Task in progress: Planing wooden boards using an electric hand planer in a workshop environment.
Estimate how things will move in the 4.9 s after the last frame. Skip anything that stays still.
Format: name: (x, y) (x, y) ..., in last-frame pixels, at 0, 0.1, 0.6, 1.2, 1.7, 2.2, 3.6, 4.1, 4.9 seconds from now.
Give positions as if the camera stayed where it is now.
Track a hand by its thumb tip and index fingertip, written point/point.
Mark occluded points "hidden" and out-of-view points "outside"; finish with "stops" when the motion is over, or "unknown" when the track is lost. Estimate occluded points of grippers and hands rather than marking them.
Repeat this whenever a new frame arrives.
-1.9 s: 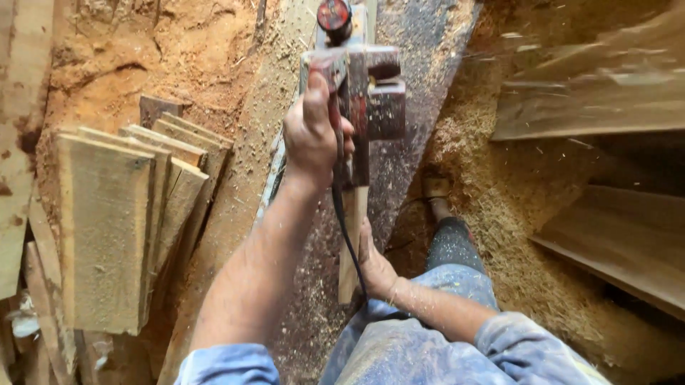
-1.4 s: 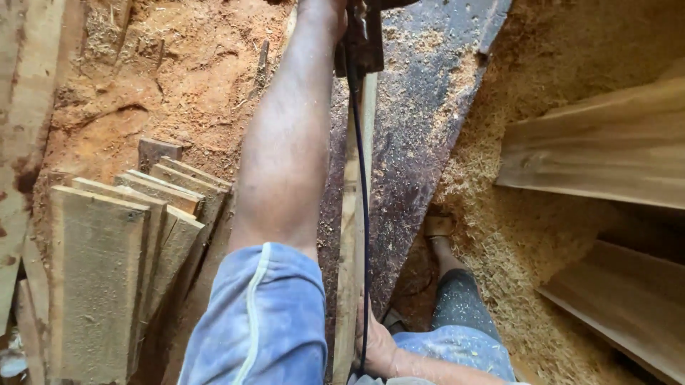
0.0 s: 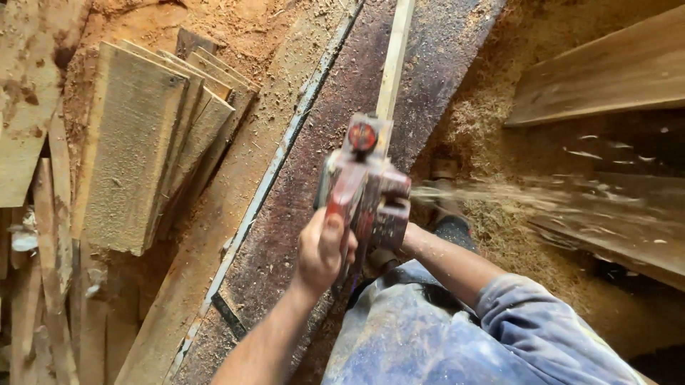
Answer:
red electric hand planer: (361, 195) (358, 220) (356, 236) (382, 124) outside outside (286, 234) stops
smooth pale wooden board: (390, 91) (390, 98) (388, 102) (399, 54) (401, 60) (407, 22) (405, 123) (425, 115) (427, 111)
left hand: (336, 215)/(355, 236) (330, 254)/(349, 265) (329, 282)/(347, 274) (359, 119)/(378, 153) outside outside (262, 249)/(277, 256) stops
right hand: (371, 205)/(379, 186) (378, 184)/(357, 184) (387, 176)/(390, 157) (375, 213)/(380, 197) (379, 187)/(371, 182) (377, 192)/(374, 184) (499, 190)/(435, 149) (554, 171)/(456, 123) (562, 168)/(457, 116)

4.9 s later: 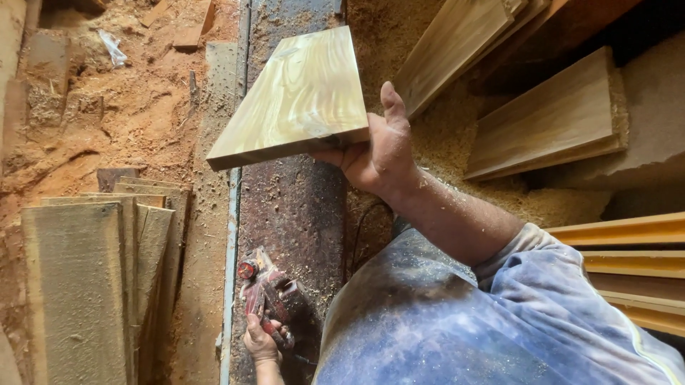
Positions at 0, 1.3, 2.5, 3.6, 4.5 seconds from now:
red electric hand planer: (265, 291) (274, 287) (274, 287) (274, 297) (314, 262)
smooth pale wooden board: (298, 98) (326, 115) (328, 43) (321, 145) (330, 141)
left hand: (248, 314)/(268, 312) (268, 218)/(243, 207) (329, 131)/(323, 134) (278, 312)/(256, 310) (267, 295)/(300, 295)
right hand: (389, 86)/(324, 97) (414, 188)/(403, 160) (313, 48)/(334, 23) (313, 249)/(336, 185) (322, 236)/(336, 179)

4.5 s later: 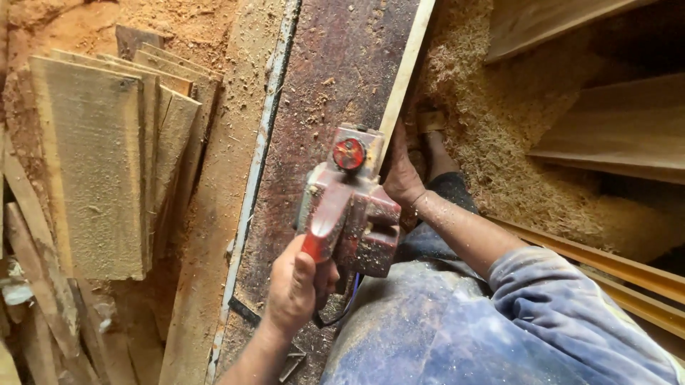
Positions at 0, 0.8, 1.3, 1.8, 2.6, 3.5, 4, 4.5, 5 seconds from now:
red electric hand planer: (348, 212) (354, 207) (372, 152) (414, 52) outside (263, 172) (284, 232) (282, 229) (260, 246)
smooth pale wooden board: (407, 70) (406, 64) (417, 38) outside (422, 32) outside (377, 56) (397, 48) (430, 76)
left hand: (304, 262)/(334, 259) (329, 247)/(345, 243) (352, 176)/(365, 191) (400, 31)/(406, 76) outside (238, 169)/(255, 188) (263, 251)/(281, 259) (264, 245)/(265, 243) (308, 227)/(309, 214)
right hand: (360, 181)/(399, 122) (379, 164)/(395, 124) (377, 164)/(389, 135) (387, 186)/(392, 162) (361, 160)/(361, 122) (330, 176)/(314, 142) (359, 168)/(348, 141) (424, 148)/(426, 153) (556, 136)/(522, 84)

